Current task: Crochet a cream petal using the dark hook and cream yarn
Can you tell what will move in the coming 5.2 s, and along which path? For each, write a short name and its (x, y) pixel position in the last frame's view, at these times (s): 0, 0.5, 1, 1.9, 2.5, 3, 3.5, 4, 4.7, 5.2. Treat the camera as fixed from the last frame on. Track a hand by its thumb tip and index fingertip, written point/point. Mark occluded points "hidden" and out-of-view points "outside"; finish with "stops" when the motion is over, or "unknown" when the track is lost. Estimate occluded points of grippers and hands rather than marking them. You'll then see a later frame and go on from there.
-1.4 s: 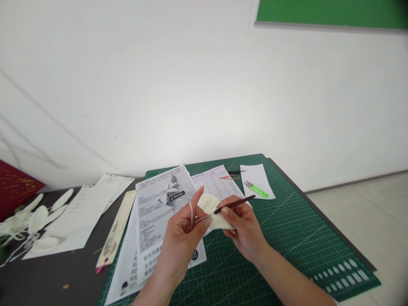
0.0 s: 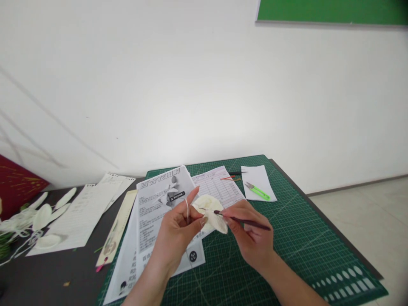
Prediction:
dark crochet hook: (241, 220) (231, 212) (230, 210) (240, 213) (252, 241) (240, 268) (243, 243) (219, 239) (263, 232) (241, 207)
cream crocheted petal: (217, 223) (217, 230) (220, 249) (218, 262) (218, 250) (214, 234) (216, 224) (216, 219) (221, 234) (219, 224)
left hand: (209, 216)/(198, 189) (207, 223)/(203, 193) (212, 237)/(213, 205) (213, 247)/(210, 246) (212, 239)/(205, 241) (208, 228)/(208, 229) (210, 221)/(204, 198) (204, 217)/(194, 192) (212, 227)/(210, 234) (208, 222)/(210, 210)
right hand: (227, 221)/(223, 216) (226, 217)/(225, 212) (232, 205)/(227, 210) (241, 208)/(235, 216) (237, 244)/(229, 247) (229, 256)/(217, 258) (232, 239)/(221, 235) (225, 252)/(212, 245) (248, 233)/(239, 231) (236, 204)/(233, 208)

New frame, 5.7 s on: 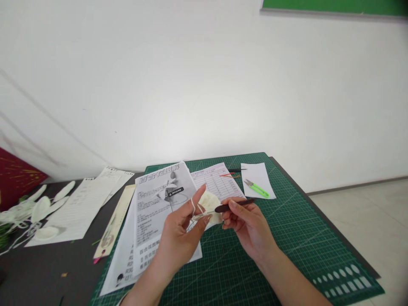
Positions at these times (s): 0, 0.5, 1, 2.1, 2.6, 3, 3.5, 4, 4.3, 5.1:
dark crochet hook: (229, 207) (238, 219) (238, 232) (247, 220) (249, 227) (246, 218) (242, 206) (239, 208) stops
cream crocheted petal: (214, 219) (211, 220) (212, 228) (204, 251) (201, 265) (206, 249) (201, 224) (200, 215) (199, 213) (201, 220)
left hand: (210, 215)/(210, 199) (210, 209)/(199, 187) (208, 221)/(203, 184) (199, 243)/(208, 202) (196, 256)/(215, 216) (207, 247)/(216, 215) (197, 228)/(212, 205) (196, 228)/(207, 210) (194, 227)/(203, 212) (195, 225)/(204, 207)
right hand: (230, 201)/(225, 204) (226, 219)/(222, 212) (228, 231)/(220, 228) (245, 224)/(241, 226) (250, 230)/(241, 236) (250, 219)/(245, 220) (243, 203)/(237, 205) (240, 202)/(235, 206) (237, 203)/(232, 207) (235, 203)/(230, 208)

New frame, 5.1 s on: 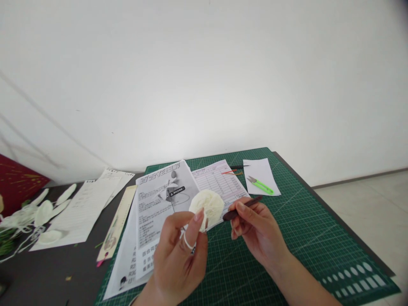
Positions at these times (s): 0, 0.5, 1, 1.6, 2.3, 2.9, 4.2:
dark crochet hook: (238, 210) (237, 211) (238, 213) (253, 211) (242, 207) (245, 204) (249, 206)
cream crocheted petal: (201, 224) (199, 226) (195, 237) (213, 229) (211, 229) stops
left hand: (196, 228)/(203, 212) (193, 228)/(197, 217) (191, 226)/(196, 220) (213, 219)/(202, 191) (212, 218)/(206, 200) (213, 222)/(208, 207) (213, 222)/(208, 208)
right hand: (238, 204)/(232, 209) (236, 205)/(230, 212) (237, 203)/(232, 213) (251, 209)/(246, 208) (242, 206)/(238, 204) (248, 199)/(243, 201) (251, 202)/(245, 205)

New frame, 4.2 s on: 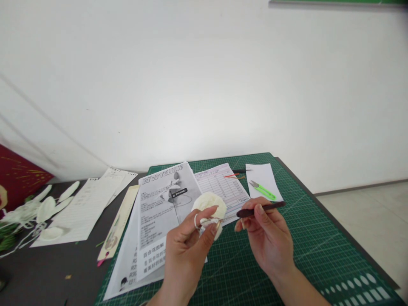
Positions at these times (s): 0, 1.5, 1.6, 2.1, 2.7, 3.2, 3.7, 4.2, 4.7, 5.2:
dark crochet hook: (255, 210) (236, 211) (239, 208) (240, 190) (234, 192) (235, 197) (234, 202) (238, 196) (240, 191) (242, 192)
cream crocheted petal: (217, 229) (219, 219) (222, 219) (232, 209) (227, 211) (229, 218) (230, 225) (230, 217) (225, 206) (224, 207)
left hand: (219, 224)/(215, 210) (217, 213)/(219, 201) (215, 211)/(220, 201) (200, 202)/(203, 219) (198, 187)/(203, 182) (209, 184)/(220, 187) (168, 182)/(180, 174) (189, 188)/(207, 195) (220, 202)/(212, 175) (220, 202)/(213, 174)
right hand: (257, 206)/(251, 208) (226, 210)/(222, 206) (227, 207)/(222, 206) (235, 193)/(233, 196) (229, 196)/(228, 197) (231, 202)/(229, 203) (232, 208)/(228, 210) (235, 201)/(230, 204) (229, 196)/(227, 197) (229, 197)/(227, 198)

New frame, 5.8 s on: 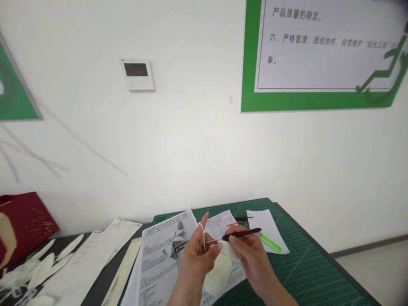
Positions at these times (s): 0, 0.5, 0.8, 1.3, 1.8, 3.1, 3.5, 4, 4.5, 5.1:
left hand: (225, 241)/(209, 213) (222, 240)/(208, 215) (223, 240)/(209, 215) (223, 241)/(202, 213) (223, 242)/(200, 213) (225, 246)/(200, 219) (223, 245)/(202, 220) (224, 247)/(207, 219) (227, 247)/(206, 219) (224, 248)/(203, 218)

